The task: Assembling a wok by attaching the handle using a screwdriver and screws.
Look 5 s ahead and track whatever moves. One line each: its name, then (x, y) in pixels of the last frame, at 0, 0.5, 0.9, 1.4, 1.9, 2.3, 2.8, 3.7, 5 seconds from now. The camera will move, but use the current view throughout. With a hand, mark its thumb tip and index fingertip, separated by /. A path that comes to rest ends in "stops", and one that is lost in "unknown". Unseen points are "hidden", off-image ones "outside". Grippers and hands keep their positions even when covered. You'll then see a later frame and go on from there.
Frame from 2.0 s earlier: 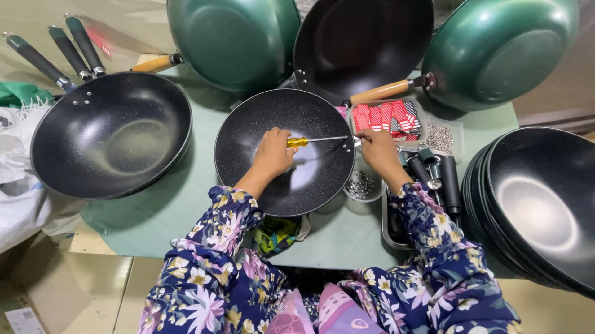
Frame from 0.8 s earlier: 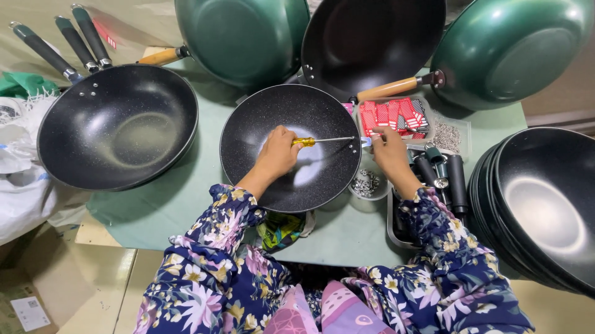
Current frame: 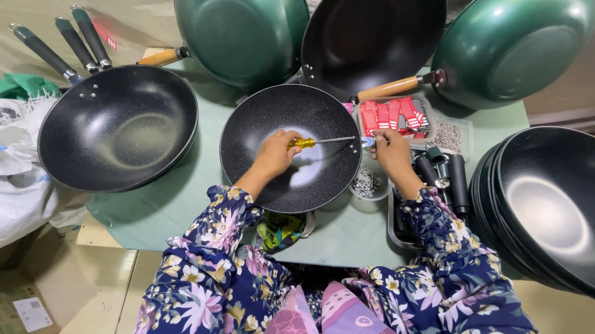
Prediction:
black speckled wok without handle: (291, 148) (289, 148) (289, 148) (289, 148) (289, 149) (289, 148) (289, 149) (289, 149) (285, 161)
shiny metal handle bracket: (368, 142) (367, 142) (367, 142) (367, 142) (366, 142) (366, 142) (365, 143) hidden (361, 154)
right hand: (380, 136)/(373, 133) (379, 136)/(372, 133) (378, 136)/(371, 133) (378, 136)/(370, 133) (377, 137)/(370, 133) (377, 137)/(370, 133) (375, 138)/(367, 134) (366, 138)/(363, 134) (354, 163)/(357, 148)

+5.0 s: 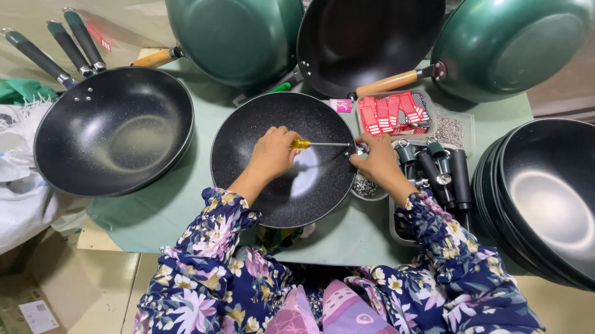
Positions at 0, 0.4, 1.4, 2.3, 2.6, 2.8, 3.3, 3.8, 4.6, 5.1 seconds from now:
black speckled wok without handle: (284, 160) (282, 172) stops
yellow-handled screwdriver: (310, 144) (308, 152) (307, 158) (309, 158) (309, 156) (309, 157) stops
shiny metal handle bracket: (361, 150) (361, 159) (366, 159) (366, 162) (366, 161) (365, 162) (362, 163) (367, 164) hidden hidden
left hand: (297, 151)/(296, 140) (295, 156)/(294, 145) (298, 162)/(296, 152) (293, 168)/(292, 158) (292, 164)/(294, 150) (296, 163)/(293, 149) (296, 167)/(294, 155) stops
right hand: (353, 160)/(356, 145) (352, 168)/(356, 153) (356, 160)/(356, 158) (357, 163)/(359, 158) (357, 163)/(359, 157) (359, 161)/(359, 158) (367, 162)/(361, 160) (393, 146)/(378, 132) (354, 162)/(359, 162) (351, 162)/(358, 167)

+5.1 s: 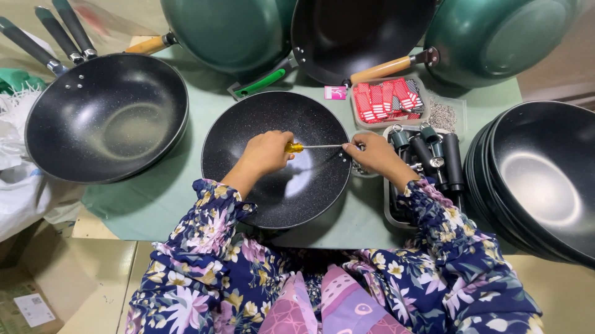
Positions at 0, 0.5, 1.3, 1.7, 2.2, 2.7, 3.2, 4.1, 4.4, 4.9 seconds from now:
right hand: (344, 147)/(351, 153) (346, 142)/(353, 149) (352, 143)/(355, 154) (359, 145)/(355, 146) (357, 143)/(350, 141) stops

